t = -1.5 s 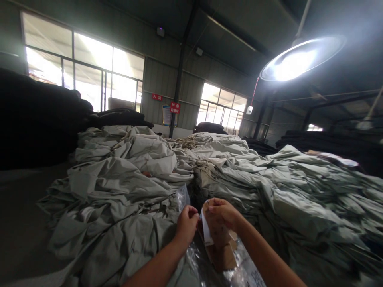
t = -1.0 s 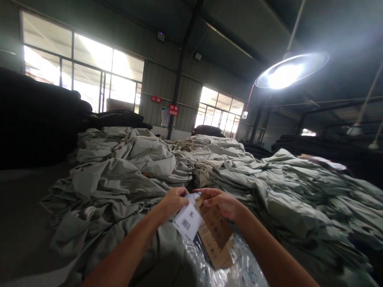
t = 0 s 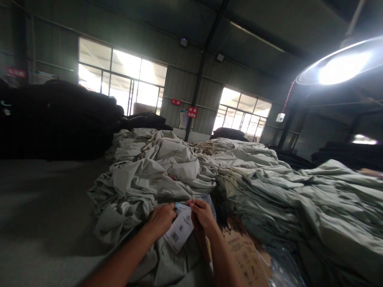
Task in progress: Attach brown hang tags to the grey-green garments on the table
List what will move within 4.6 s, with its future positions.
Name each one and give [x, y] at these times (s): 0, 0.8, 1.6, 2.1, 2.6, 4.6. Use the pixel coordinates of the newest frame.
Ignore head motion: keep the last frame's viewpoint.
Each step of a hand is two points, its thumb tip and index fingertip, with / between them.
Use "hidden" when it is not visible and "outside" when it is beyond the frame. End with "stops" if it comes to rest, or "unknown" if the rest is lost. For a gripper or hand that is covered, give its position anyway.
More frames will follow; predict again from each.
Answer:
brown and white hang tag set: [187, 229] [190, 245] [186, 245] [184, 249] [177, 243] [179, 232]
grey-green garment: [171, 259] [162, 256] [159, 254] [157, 247] [158, 255] [158, 255]
left hand: [174, 216]/[176, 221] [175, 219]/[180, 221] [175, 216]/[178, 217] [174, 203]/[174, 207] [176, 209]/[179, 209] [183, 196]/[182, 196]
right hand: [188, 203]/[186, 204] [186, 211]/[185, 204] [185, 207]/[186, 211] [184, 212]/[185, 215] [179, 212]/[175, 210] [183, 201]/[180, 197]

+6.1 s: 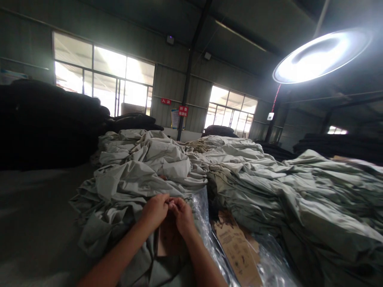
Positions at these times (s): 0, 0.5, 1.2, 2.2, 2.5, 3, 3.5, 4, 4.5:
brown and white hang tag set: [169, 238] [168, 240] [168, 238] [165, 237] [165, 238] [163, 240] [167, 202] [180, 185] [174, 191]
grey-green garment: [147, 259] [147, 259] [147, 259] [147, 259] [147, 259] [147, 259] [147, 259] [161, 250] [164, 252]
left hand: [169, 205]/[170, 207] [171, 204]/[175, 206] [169, 204]/[168, 203] [169, 203]/[167, 207] [165, 208]/[162, 212] [167, 212]/[159, 217] [162, 202]/[161, 206] [164, 213]/[170, 208] [166, 208]/[170, 203]
right hand: [171, 202]/[172, 207] [174, 204]/[180, 204] [173, 204]/[174, 207] [171, 206]/[171, 207] [171, 210]/[170, 207] [169, 211]/[175, 205] [178, 202]/[181, 194] [184, 198]/[189, 202] [179, 200]/[183, 202]

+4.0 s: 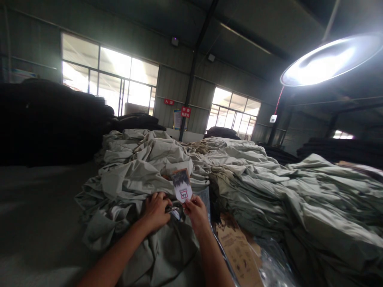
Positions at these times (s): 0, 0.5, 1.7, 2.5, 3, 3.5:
brown and white hang tag set: [182, 186] [176, 192] [187, 188] [174, 204] hidden hidden
grey-green garment: [165, 249] [166, 251] [163, 249] [155, 243] [163, 252] [162, 218]
left hand: [166, 212]/[171, 208] [168, 207]/[171, 203] [158, 203]/[164, 200] [152, 186]/[159, 176] [159, 245]/[168, 223] [163, 196]/[167, 200]
right hand: [186, 198]/[191, 202] [180, 200]/[185, 203] [185, 195]/[185, 198] [173, 198]/[173, 198] [184, 230]/[184, 220] [192, 203]/[191, 205]

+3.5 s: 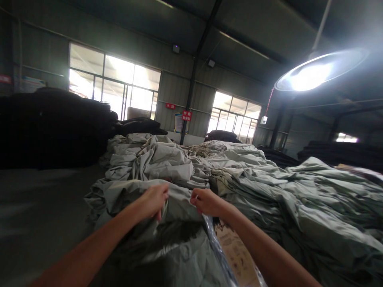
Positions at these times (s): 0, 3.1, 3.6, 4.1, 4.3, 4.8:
grey-green garment: [165, 217] [145, 195] [139, 199] stops
brown and white hang tag set: hidden hidden [236, 248] [237, 261] [239, 259] [239, 250]
left hand: [166, 196]/[169, 201] [159, 212]/[165, 211] [194, 217]/[198, 223] [203, 239]/[210, 242] [205, 236]/[212, 240] [216, 234]/[220, 234]

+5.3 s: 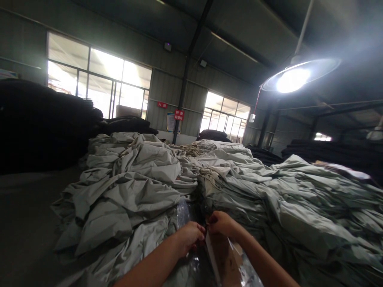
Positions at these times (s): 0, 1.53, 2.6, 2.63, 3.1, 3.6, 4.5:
brown and white hang tag set: [221, 255] [186, 239] [186, 238] [186, 238] [186, 238] [166, 229] [166, 227]
left hand: [203, 242]/[205, 232] [146, 216]/[151, 216] [158, 209]/[157, 206] [158, 209]/[157, 206] [149, 209]/[153, 214] [159, 202]/[160, 204] [163, 201]/[163, 198]
right hand: [211, 231]/[209, 225] [160, 211]/[157, 212] [159, 217]/[156, 217] [159, 217]/[155, 217] [161, 208]/[157, 215] [161, 198]/[156, 199] [164, 202]/[165, 202]

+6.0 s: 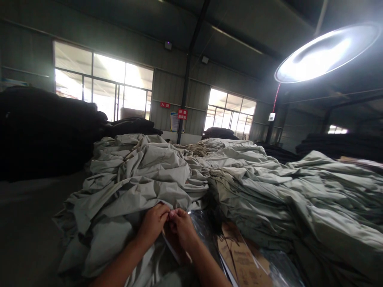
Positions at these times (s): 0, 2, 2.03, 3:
left hand: [167, 214]/[171, 218] [167, 214]/[169, 217] [167, 214]/[169, 217] [161, 218]/[161, 224]
right hand: [169, 211]/[171, 217] [169, 213]/[171, 217] [169, 213]/[171, 217] [167, 221]/[166, 219]

